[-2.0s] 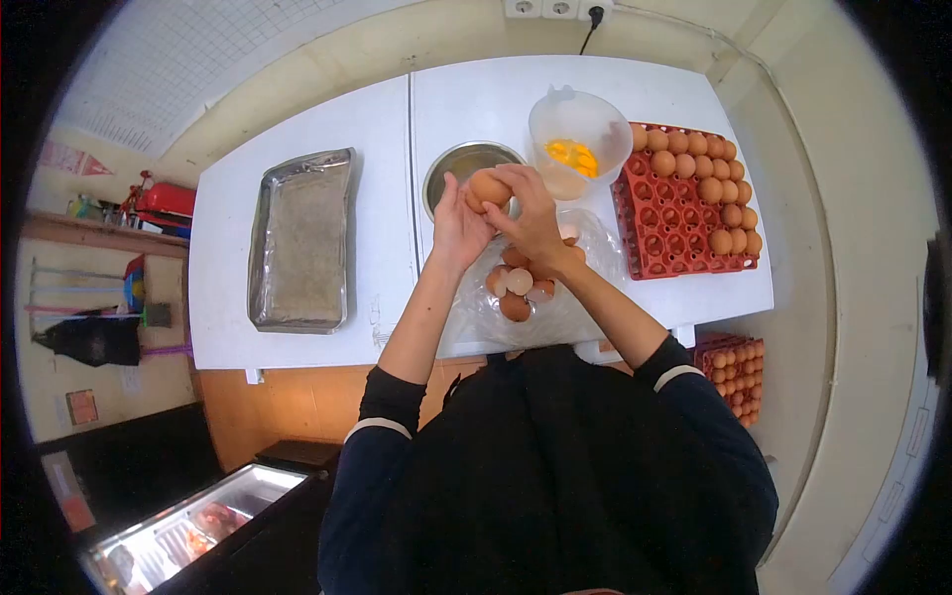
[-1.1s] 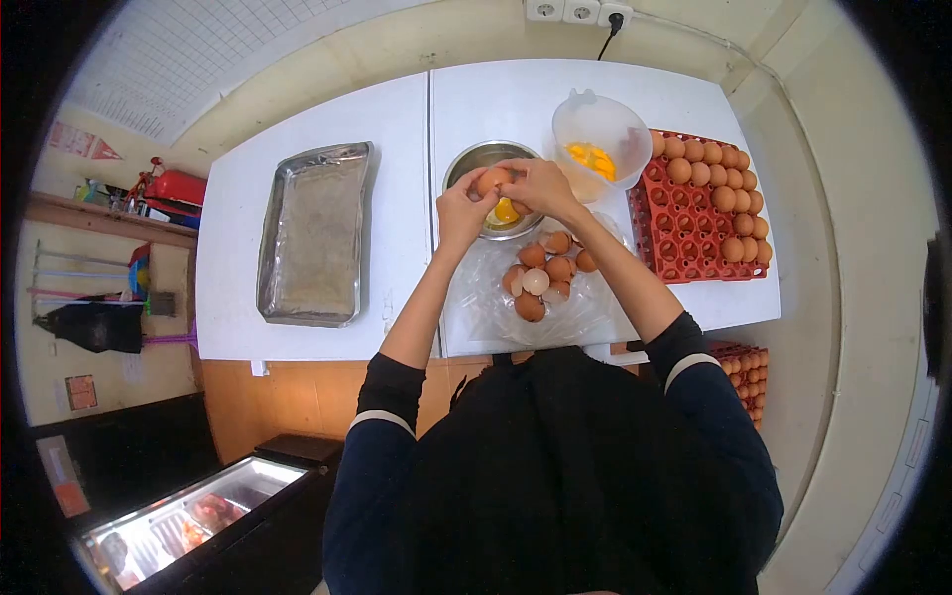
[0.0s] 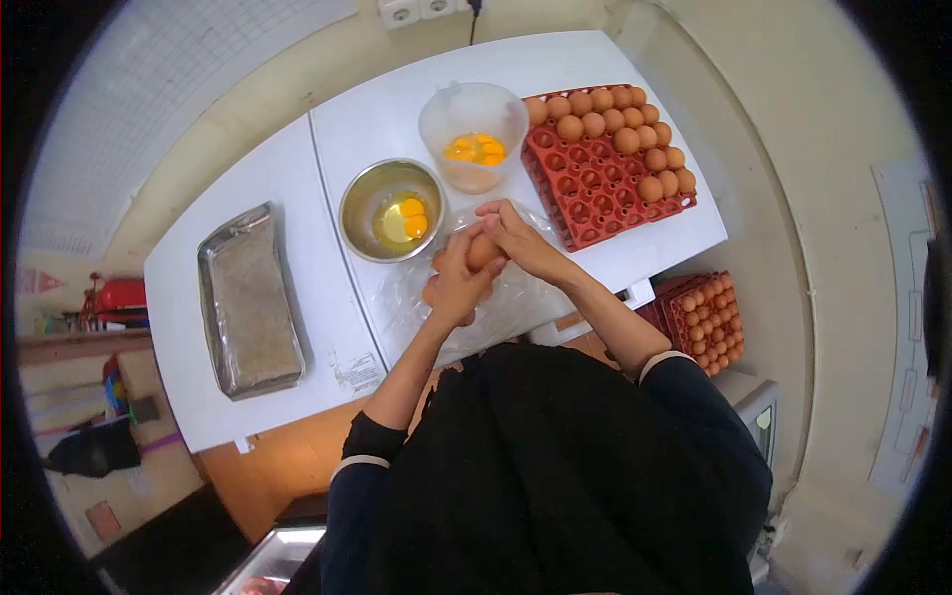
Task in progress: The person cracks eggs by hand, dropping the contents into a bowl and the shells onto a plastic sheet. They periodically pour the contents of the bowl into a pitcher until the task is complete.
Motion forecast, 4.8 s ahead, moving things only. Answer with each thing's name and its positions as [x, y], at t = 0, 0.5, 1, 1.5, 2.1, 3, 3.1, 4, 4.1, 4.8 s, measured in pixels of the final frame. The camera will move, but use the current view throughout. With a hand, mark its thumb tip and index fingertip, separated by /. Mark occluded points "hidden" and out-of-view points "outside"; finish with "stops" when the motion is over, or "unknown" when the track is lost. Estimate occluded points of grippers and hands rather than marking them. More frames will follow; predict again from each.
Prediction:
brown egg: [482, 250] [397, 232] [377, 215] [354, 205] [355, 194] [422, 268] [409, 268] [355, 198] stops
brown egg: [650, 189] [648, 182] [385, 196] [381, 202] [372, 207] hidden hidden hidden hidden hidden
brown egg: [668, 183] [668, 183] [668, 183] [668, 183] [668, 183] [666, 179] [668, 177] [384, 196] stops
left hand: [503, 261]/[485, 226] [378, 222]/[399, 216] [342, 198]/[380, 187] [379, 208]/[349, 187] [383, 215]/[351, 174] [433, 285]/[423, 252] [422, 285]/[406, 249] [380, 206]/[349, 179] [383, 207]/[349, 179] [388, 210]/[349, 185]
right hand: [484, 226]/[479, 219] [641, 184]/[653, 165] [389, 212]/[393, 179] [384, 211]/[381, 201] [409, 203]/[379, 188] [665, 179]/[673, 166] [663, 178]/[679, 171] [387, 198]/[381, 198] [386, 200]/[381, 200] [390, 209]/[380, 192]

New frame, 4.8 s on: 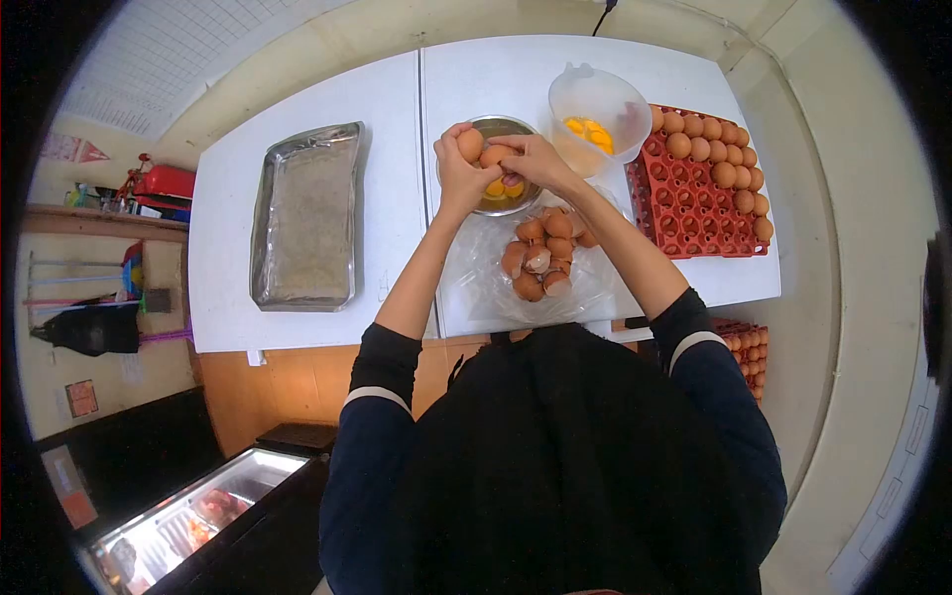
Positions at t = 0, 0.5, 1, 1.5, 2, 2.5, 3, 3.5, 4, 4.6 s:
brown egg: [470, 144] [461, 141] [529, 212] [540, 237] [493, 214] [468, 183] [467, 158] [469, 147] [468, 147] [488, 162]
brown egg: [497, 155] [491, 155] [546, 231] hidden hidden hidden hidden hidden hidden hidden
brown egg: [744, 201] [744, 201] [744, 201] [744, 201] [739, 197] [717, 138] [509, 152] [502, 155] [495, 156] [512, 167]
left hand: [497, 163]/[465, 126] [485, 161]/[459, 122] [526, 231]/[531, 188] [553, 265]/[558, 226] [509, 226]/[490, 193] [441, 163]/[467, 159] [468, 146]/[477, 142] [501, 163]/[471, 129] [495, 162]/[465, 129] [497, 184]/[492, 143]
right hand: [499, 162]/[490, 143] [514, 170]/[492, 141] [555, 242]/[543, 218] [591, 264]/[598, 248] [742, 205]/[748, 193] [708, 145]/[729, 132] [519, 144]/[513, 135] [505, 157]/[495, 155] [494, 157]/[491, 149] [526, 180]/[516, 156]

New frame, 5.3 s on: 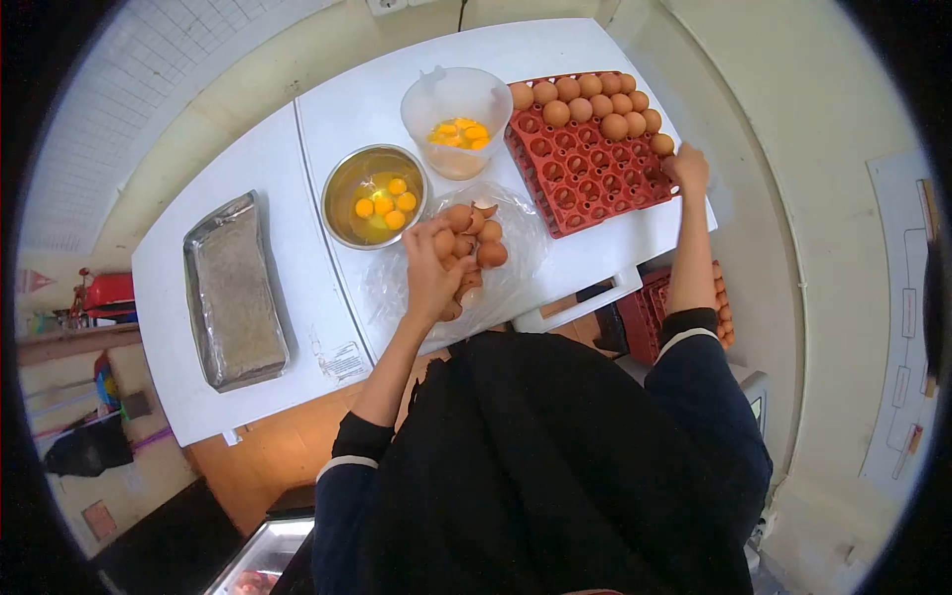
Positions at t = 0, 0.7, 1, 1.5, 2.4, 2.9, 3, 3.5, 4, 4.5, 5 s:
brown egg: [442, 242] [359, 206] [341, 193] [359, 181] [361, 212] hidden hidden hidden hidden hidden hidden
brown egg: [671, 165] [357, 184] [366, 181] [387, 197] [430, 222] [458, 239] [455, 231] [376, 195] [342, 198] [340, 185] [354, 181]
brown egg: [614, 126] [614, 126] [614, 126] [614, 126] [614, 126] [614, 126] [614, 126] [549, 93] [371, 176] [383, 177] [393, 197]
left hand: [468, 260]/[448, 223] [319, 188]/[368, 176] [329, 180]/[341, 171] [360, 192]/[349, 171] [366, 219]/[360, 186] [479, 249]/[462, 215] [469, 233]/[461, 207] [346, 182]/[376, 174] [329, 181]/[351, 176] [352, 185]/[342, 168] [361, 186]/[347, 171]
right hand: [668, 158]/[682, 151] [363, 200]/[365, 165] [369, 167]/[368, 163] [362, 193]/[365, 171] [397, 204]/[389, 178] [457, 213]/[454, 195] [517, 163]/[520, 152] [531, 109]/[561, 86] [373, 161]/[376, 149] [375, 163]/[364, 168] [359, 190]/[362, 169]

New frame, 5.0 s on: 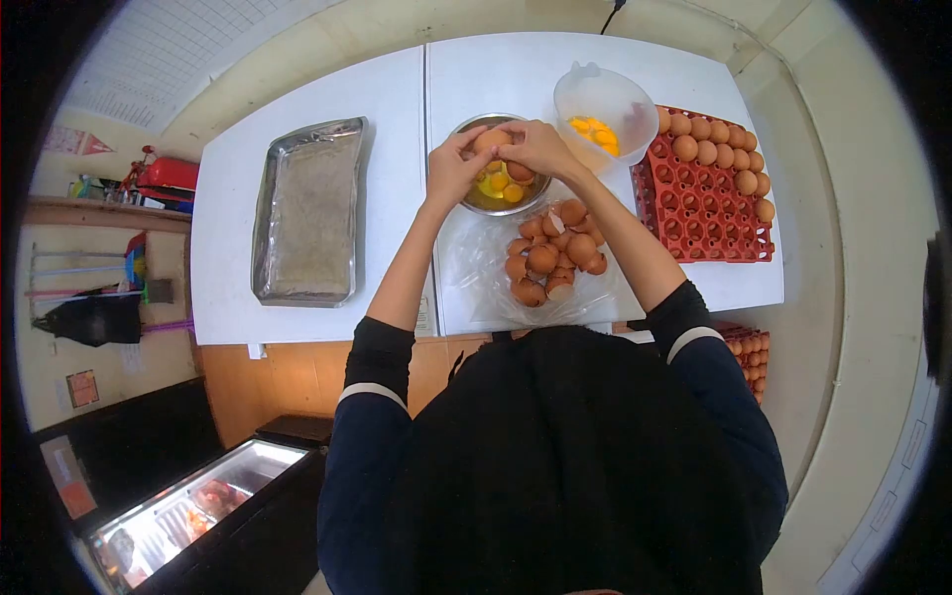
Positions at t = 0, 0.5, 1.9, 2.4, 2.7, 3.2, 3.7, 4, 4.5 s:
brown egg: [521, 171] hidden [549, 218] [528, 201] [475, 149] [460, 143] [512, 186] [543, 235] [454, 248]
brown egg: [686, 147] [686, 147] [686, 146] [546, 172] [510, 156] [493, 155] [531, 203] [567, 244] hidden
left hand: [496, 149]/[483, 130] [486, 166]/[488, 133] [531, 196]/[552, 199] [499, 166]/[536, 170] [502, 164]/[463, 129] [483, 161]/[455, 122] [521, 207]/[517, 169] [554, 256]/[549, 215] [480, 254]/[449, 228]
right hand: [492, 153]/[496, 133] [509, 174]/[504, 144] [687, 157]/[696, 133] [536, 190]/[556, 159] [513, 149]/[508, 146] [500, 159]/[494, 145] [544, 212]/[531, 191] [571, 234]/[568, 211] [531, 161]/[532, 157]

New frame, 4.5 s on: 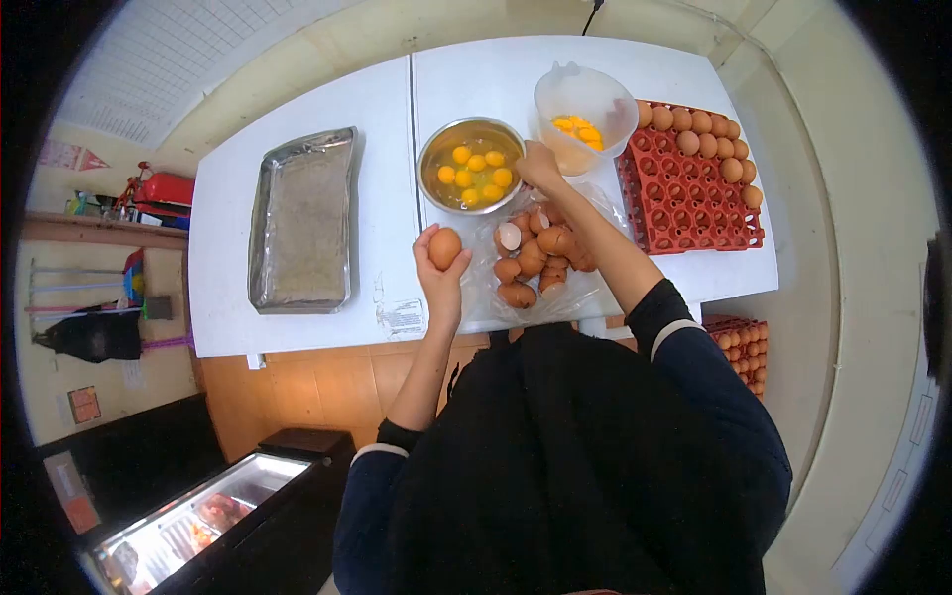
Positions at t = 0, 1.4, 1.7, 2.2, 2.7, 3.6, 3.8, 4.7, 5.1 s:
steel bowl: [472, 165] [626, 56] [612, 53] [616, 38] [449, 167] [478, 166] stops
brown egg: [443, 247] [447, 246] [447, 244] [436, 250] [394, 254] [460, 179] [465, 169] [447, 148] [466, 147]
brown egg: [643, 113] [643, 113] [643, 113] [643, 113] [643, 113] [643, 108] [654, 72] [481, 160] [497, 169]
left hand: [469, 252]/[438, 228] [466, 249]/[441, 227] [465, 248]/[440, 226] [457, 252]/[431, 232] [409, 252]/[379, 243] [444, 171]/[459, 166] [445, 154]/[462, 150] [461, 152]/[439, 133] [471, 159]/[461, 137]
right hand: [517, 161]/[518, 158] [673, 51]/[660, 15] [661, 65]/[642, 26] [673, 49]/[673, 27] [502, 157]/[501, 151] [643, 116]/[637, 99] [639, 77]/[662, 66] [480, 151]/[474, 158] [474, 159]/[475, 140]

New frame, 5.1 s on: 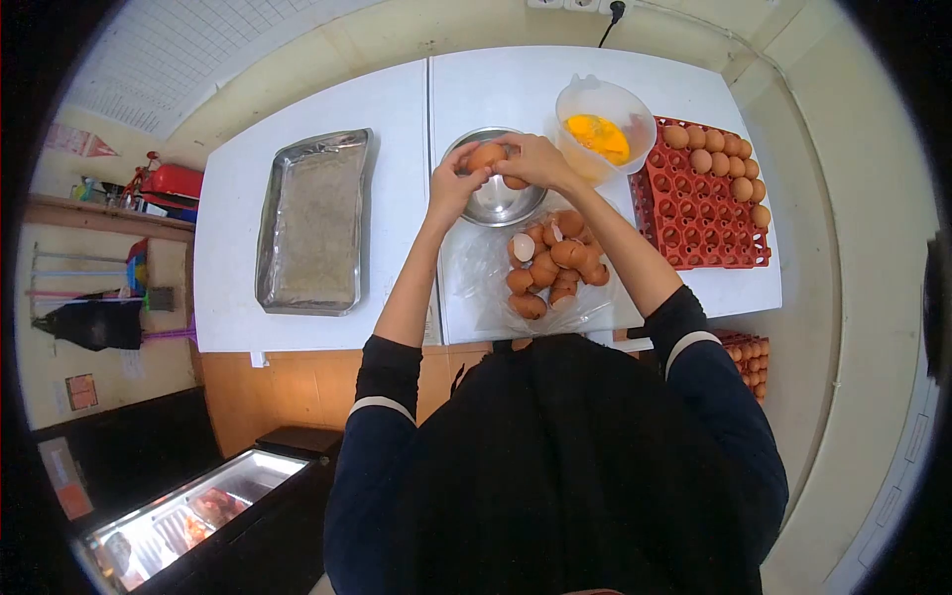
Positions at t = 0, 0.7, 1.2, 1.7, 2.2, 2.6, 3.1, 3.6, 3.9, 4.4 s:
brown egg: [515, 180] hidden hidden [537, 241] [499, 193] [495, 178] [467, 154] [472, 156] [516, 231] [514, 229]
brown egg: [675, 135] [675, 135] [675, 135] [675, 135] [687, 106] [522, 149] [501, 164] [490, 174] [534, 250] hidden
left hand: [490, 169]/[480, 146] [479, 175]/[477, 144] [527, 281]/[523, 252] [522, 223]/[539, 220] [486, 181]/[502, 178] [471, 154]/[503, 157] [494, 169]/[462, 136] [489, 182]/[468, 137] [528, 257]/[520, 213] [528, 250]/[513, 206]
right hand: [493, 170]/[493, 150] [504, 168]/[496, 140] [545, 260]/[544, 239] [654, 160]/[651, 158] [678, 109]/[685, 88] [520, 161]/[523, 135] [500, 171]/[491, 159] [513, 182]/[497, 163] [543, 251]/[540, 234] [702, 158]/[697, 145]

